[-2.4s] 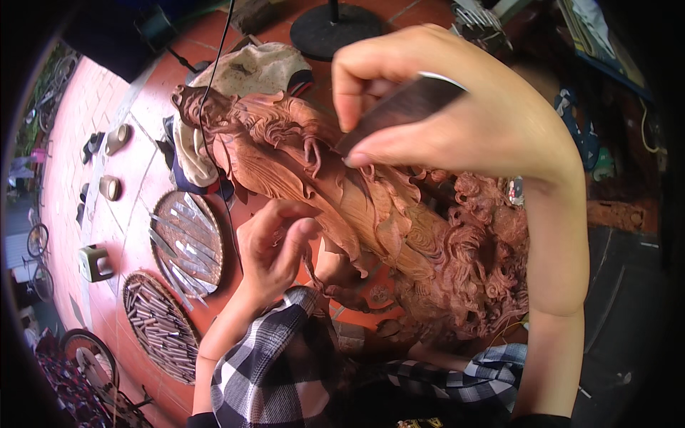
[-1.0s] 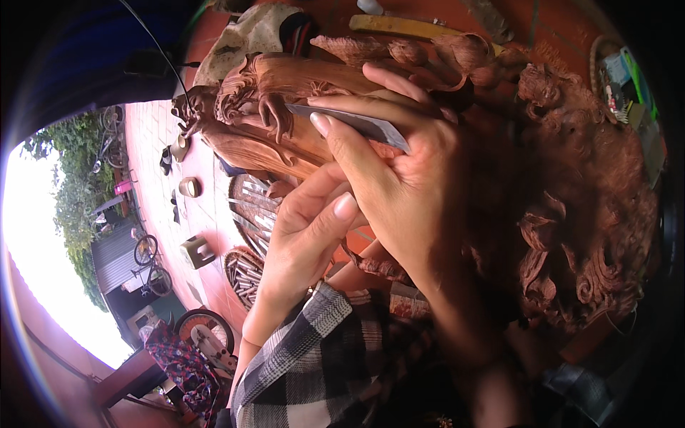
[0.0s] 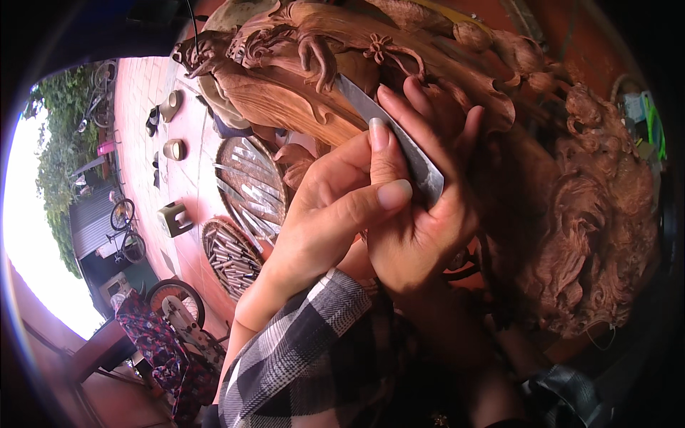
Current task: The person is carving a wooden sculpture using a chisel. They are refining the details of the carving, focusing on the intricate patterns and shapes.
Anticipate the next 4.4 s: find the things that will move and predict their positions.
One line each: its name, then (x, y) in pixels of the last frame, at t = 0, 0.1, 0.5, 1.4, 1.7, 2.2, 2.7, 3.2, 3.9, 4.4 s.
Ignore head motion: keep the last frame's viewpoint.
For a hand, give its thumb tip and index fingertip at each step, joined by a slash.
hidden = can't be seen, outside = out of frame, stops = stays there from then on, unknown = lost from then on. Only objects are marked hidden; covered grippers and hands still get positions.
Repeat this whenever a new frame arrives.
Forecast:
short dark steel scraper blade: (396, 135) (395, 135) (389, 140) (507, 105) (511, 128) (445, 172) (472, 190) (199, 188) (282, 218) hidden
left hand: (392, 190)/(419, 143) (389, 187)/(414, 141) (388, 193)/(407, 156) (400, 270)/(404, 237) (389, 241)/(397, 208) (388, 218)/(378, 191) (387, 210)/(372, 177) (220, 200)/(220, 199) (263, 212)/(272, 217) (282, 214)/(278, 220)
right hand: (380, 129)/(383, 94) (381, 130)/(386, 92) (377, 136)/(379, 103) (504, 139)/(509, 90) (506, 138)/(513, 112) (429, 177)/(444, 147) (436, 197)/(418, 163) (402, 189)/(392, 139) (377, 193)/(362, 164) (387, 192)/(372, 164)

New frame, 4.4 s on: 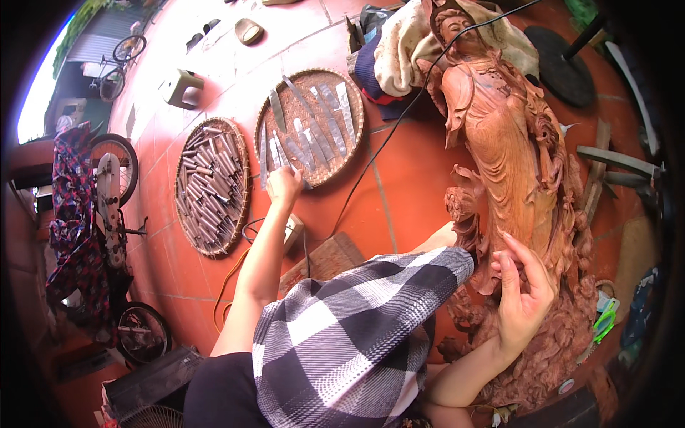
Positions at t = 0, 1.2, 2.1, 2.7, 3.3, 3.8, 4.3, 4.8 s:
long double-ended steel scraper blade: hidden (542, 315) (564, 271) (516, 309) (511, 277) (526, 277) (534, 275) (528, 278)
left hand: (298, 172)/(288, 175) (503, 319)/(533, 292) (520, 314)/(505, 312) (528, 266)/(521, 278) (534, 232)/(526, 257) (541, 240)/(531, 258) (545, 239)/(539, 259) (539, 243)/(534, 263)
right hand: (502, 257)/(508, 237) (536, 285)/(554, 265) (569, 303)/(593, 273) (521, 286)/(546, 262) (523, 258)/(536, 229) (530, 256)/(539, 233) stops

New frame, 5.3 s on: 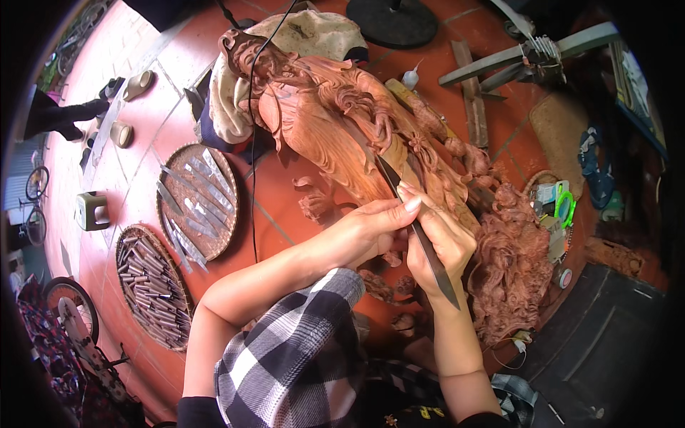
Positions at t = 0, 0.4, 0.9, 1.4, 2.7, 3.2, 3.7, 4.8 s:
long double-ended steel scraper blade: (422, 234) (416, 237) (489, 252) (459, 224) (454, 196) (456, 197) (459, 213) (450, 207)
left hand: (411, 201)/(424, 213) (409, 203)/(423, 216) (402, 258)/(395, 235) (436, 294)/(430, 288) (397, 235)/(407, 171) (395, 234)/(402, 171) (387, 243)/(407, 182) (392, 232)/(402, 174)
right hand: (414, 214)/(405, 192) (413, 216)/(404, 193) (455, 255)/(458, 234) (439, 216)/(469, 196) (422, 181)/(421, 169) (421, 179)/(420, 167) (421, 193)/(424, 177) (413, 179)/(412, 161)

